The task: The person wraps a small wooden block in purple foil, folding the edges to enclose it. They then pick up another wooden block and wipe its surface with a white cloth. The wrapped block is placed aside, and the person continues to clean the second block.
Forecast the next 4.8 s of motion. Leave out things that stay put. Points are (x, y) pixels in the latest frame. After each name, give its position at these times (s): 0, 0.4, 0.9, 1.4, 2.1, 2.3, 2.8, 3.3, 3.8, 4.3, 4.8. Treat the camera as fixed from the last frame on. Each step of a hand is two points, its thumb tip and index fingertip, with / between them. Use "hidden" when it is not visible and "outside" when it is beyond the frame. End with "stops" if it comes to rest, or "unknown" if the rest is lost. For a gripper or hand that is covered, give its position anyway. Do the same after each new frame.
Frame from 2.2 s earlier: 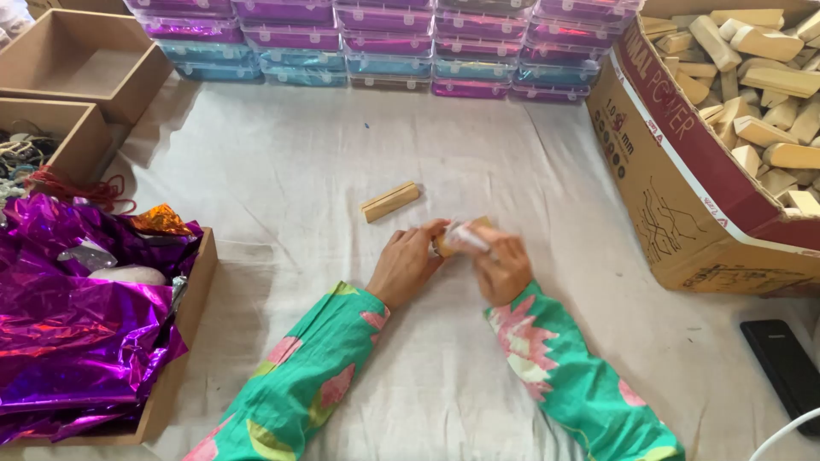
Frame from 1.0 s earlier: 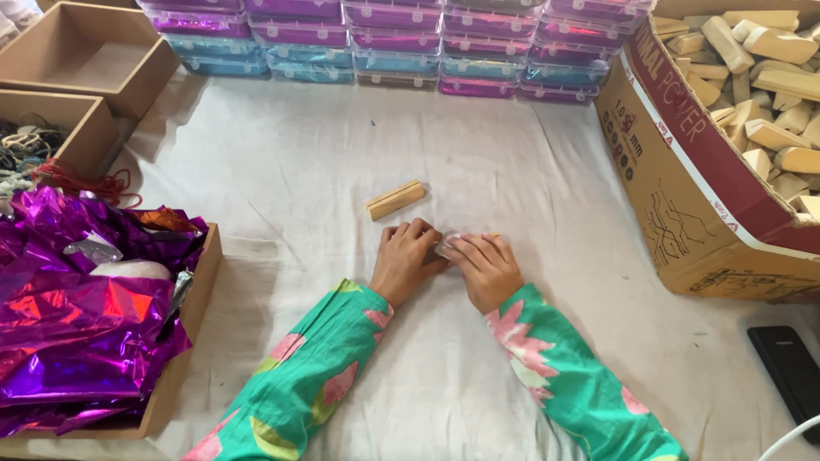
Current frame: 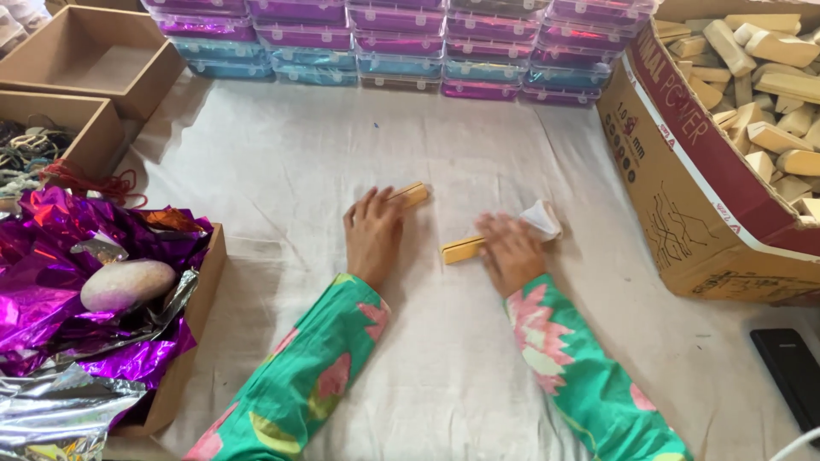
small wooden block: (468, 247) (484, 239) (486, 239) (490, 237) (472, 243) (473, 241) (473, 242) (474, 240) stops
small wooden block: (404, 199) (410, 210) (476, 230) (481, 228) (471, 233) (472, 230) stops
left hand: (399, 221)/(403, 199) (403, 224)/(396, 202) (468, 259)/(467, 227) (468, 262)/(463, 234) (450, 252)/(441, 226) (449, 252)/(439, 217) (445, 249)/(434, 217) (446, 246)/(428, 221) (447, 247)/(424, 218) (444, 246)/(430, 218) (438, 246)/(428, 217)
right hand: (490, 244)/(484, 220) (481, 250)/(488, 231) (489, 240)/(488, 225) (492, 239)/(493, 223) (486, 263)/(495, 227) (490, 253)/(496, 225) (486, 255)/(494, 230) (486, 253)/(497, 230) (488, 251)/(498, 223) stops

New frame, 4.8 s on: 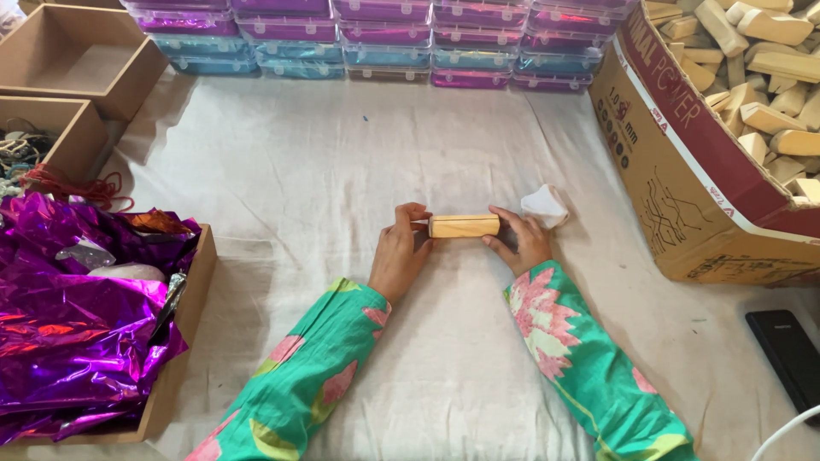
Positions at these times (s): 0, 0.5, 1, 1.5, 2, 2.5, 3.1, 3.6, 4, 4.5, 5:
purple and silver foil sheet: hidden hidden hidden hidden hidden hidden hidden hidden outside (137, 228) (435, 159)
left hand: (432, 240)/(420, 212) (436, 237)/(421, 211) (445, 244)/(416, 204) (428, 309)/(411, 266) unknown
right hand: (484, 241)/(493, 209) (483, 240)/(491, 212) (479, 245)/(510, 194) (479, 243)/(520, 189) (475, 252)/(514, 196) (475, 242)/(510, 197) (481, 243)/(521, 195) (482, 242)/(520, 197) (483, 242)/(517, 202) (478, 243)/(512, 198) (479, 245)/(519, 193)

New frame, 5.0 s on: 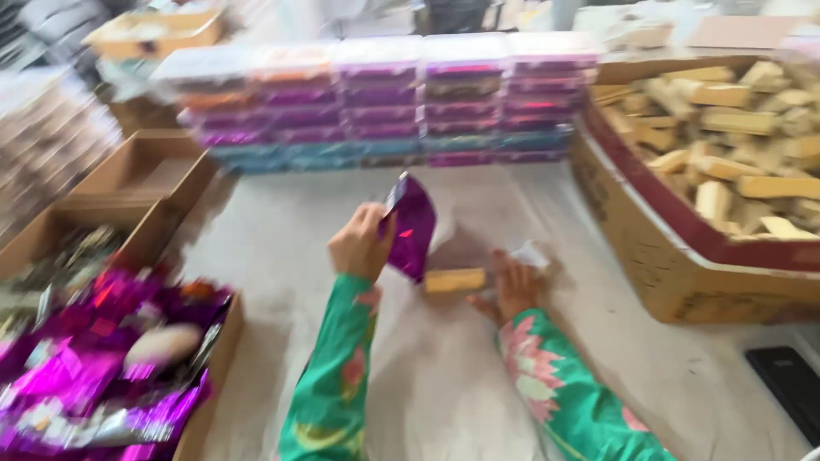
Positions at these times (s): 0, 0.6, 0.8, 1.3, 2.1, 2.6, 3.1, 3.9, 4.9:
small wooden block: (455, 282) (455, 282) (455, 282) (496, 268) (458, 277) (455, 287) (465, 302) stops
small wooden block: (455, 273) (455, 273) (455, 273) (496, 261) (459, 268) (458, 279) (463, 292) stops
purple and silver foil sheet: (410, 228) (428, 214) (423, 216) (443, 236) (463, 265) (437, 262) (447, 264) (445, 259) (446, 266)
left hand: (388, 210)/(379, 214) (396, 217)/(382, 219) (399, 224)/(393, 222) (431, 252)/(435, 241) (443, 324)/(450, 304) (454, 327)/(433, 295) (451, 326)/(433, 274) (450, 317)/(442, 291) (444, 318)/(432, 285)
right hand: (467, 298)/(496, 250) (473, 292)/(487, 240) (465, 291)/(467, 232) (513, 288)/(515, 260) (468, 293)/(472, 264) (463, 307)/(464, 278) (476, 318)/(470, 288) stops

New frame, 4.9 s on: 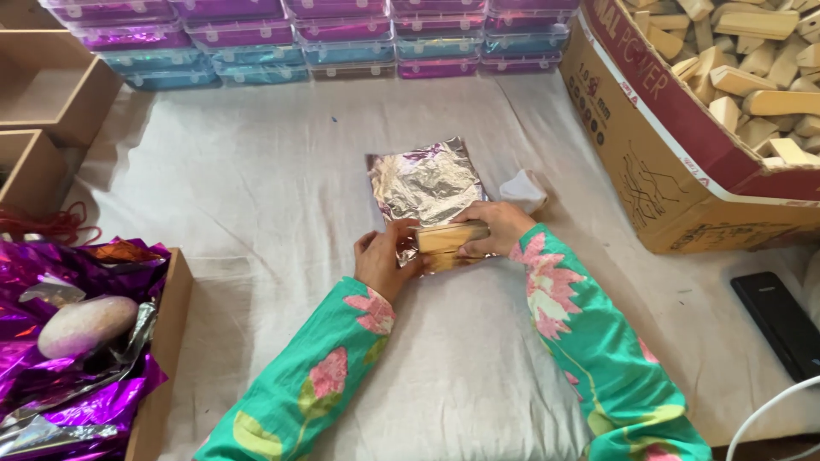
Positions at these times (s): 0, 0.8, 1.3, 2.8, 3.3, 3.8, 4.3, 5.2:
left hand: (428, 260)/(414, 224) (430, 256)/(422, 231) (450, 280)/(439, 237) (443, 241)/(434, 238) (441, 243)/(434, 239) (449, 272)/(430, 247) (441, 267)/(427, 251) (435, 244)/(435, 242)
right hand: (463, 253)/(457, 222) (462, 258)/(445, 220) (464, 257)/(443, 220) (461, 237)/(453, 221) (461, 249)/(449, 228) (456, 245)/(448, 229) (456, 243)/(450, 231) (457, 238)/(452, 230)

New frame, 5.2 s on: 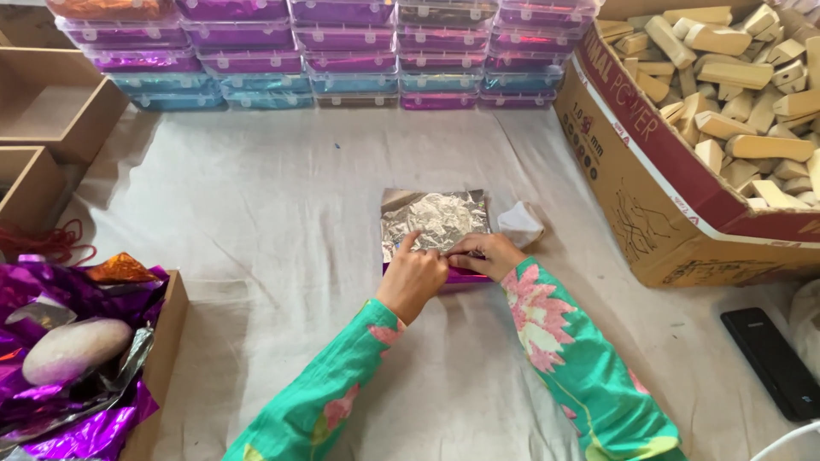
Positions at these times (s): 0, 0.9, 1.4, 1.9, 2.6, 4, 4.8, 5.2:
purple and silver foil sheet: (437, 233) (437, 229) (436, 232) (434, 239) (434, 240) (426, 248) stops
left hand: (432, 269)/(433, 267) (436, 273)/(435, 247) (438, 277)/(435, 234) (439, 286)/(433, 245) (438, 273)/(438, 252) (381, 242)/(386, 235) (394, 266)/(388, 227) (372, 271)/(381, 240)
right hand: (454, 263)/(448, 255) (460, 270)/(452, 243) (456, 275)/(450, 246) (454, 284)/(449, 255) (452, 276)/(450, 234) (449, 279)/(445, 248) stops

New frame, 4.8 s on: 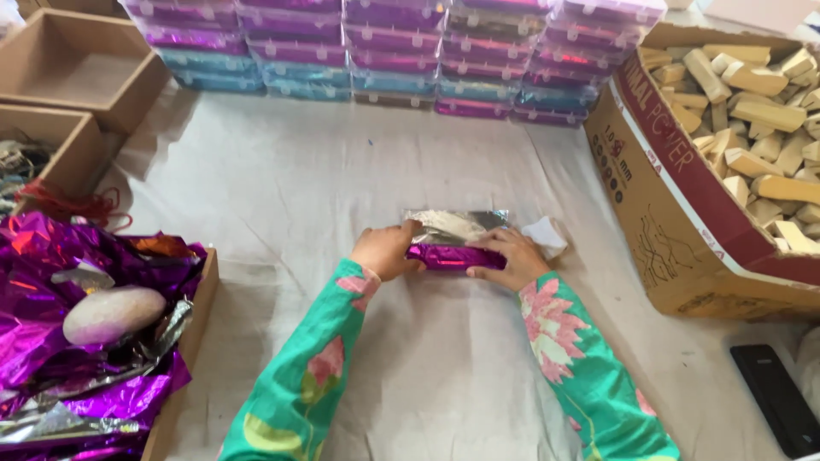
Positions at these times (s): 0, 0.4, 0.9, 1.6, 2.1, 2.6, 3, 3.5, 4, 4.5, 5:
purple and silver foil sheet: (455, 243) (452, 244) (465, 245) (463, 258) (455, 273) (453, 275) (457, 270) (456, 275) (458, 273) (470, 276) (468, 250)
left hand: (417, 261)/(414, 222) (396, 264)/(408, 234) (453, 277)/(449, 256) (451, 266)/(444, 261) (450, 264)/(438, 260) (451, 264)/(444, 250) (453, 261)/(448, 243) (453, 263)/(458, 235) (452, 264)/(458, 207) (454, 273)/(481, 234) (445, 268)/(451, 225)
right hand: (469, 276)/(470, 247) (470, 278)/(469, 249) (474, 279)/(471, 245) (473, 264)/(473, 251) (470, 259)/(478, 253) (470, 259)/(469, 234) (472, 257)/(471, 241) (471, 261)/(468, 239) (471, 260)/(472, 228) (475, 258)/(479, 249) (499, 237)/(504, 239)

